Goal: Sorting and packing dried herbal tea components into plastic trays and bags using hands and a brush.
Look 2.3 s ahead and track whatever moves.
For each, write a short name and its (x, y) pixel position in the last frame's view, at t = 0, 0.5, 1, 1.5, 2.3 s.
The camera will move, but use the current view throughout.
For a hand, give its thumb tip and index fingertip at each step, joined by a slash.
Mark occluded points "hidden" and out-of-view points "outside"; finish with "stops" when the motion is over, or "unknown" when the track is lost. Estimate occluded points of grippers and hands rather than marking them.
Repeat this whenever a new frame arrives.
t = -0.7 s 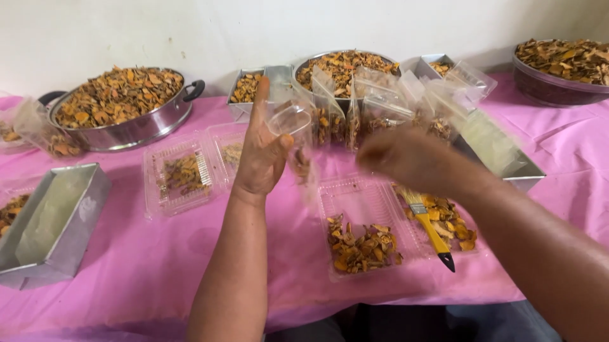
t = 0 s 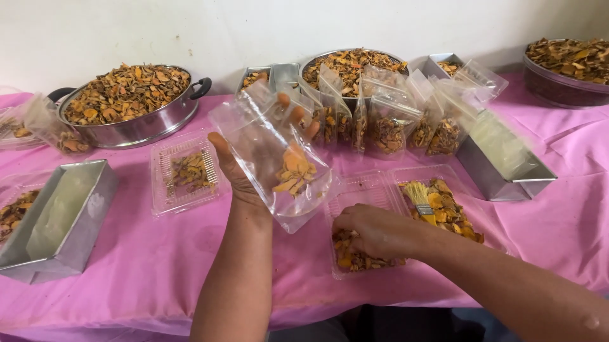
clear zip bag with a few dried herb slices: (273, 157) (285, 153) (297, 156) (300, 158) (303, 163)
left hand: (204, 155)/(260, 81) (227, 136)/(282, 102) (221, 121)/(292, 94) (237, 127)/(288, 91) (242, 133)/(286, 87)
right hand: (350, 250)/(335, 232) (339, 187)/(332, 180) (346, 190)/(340, 188) (349, 184)/(356, 157) (353, 178)/(350, 195)

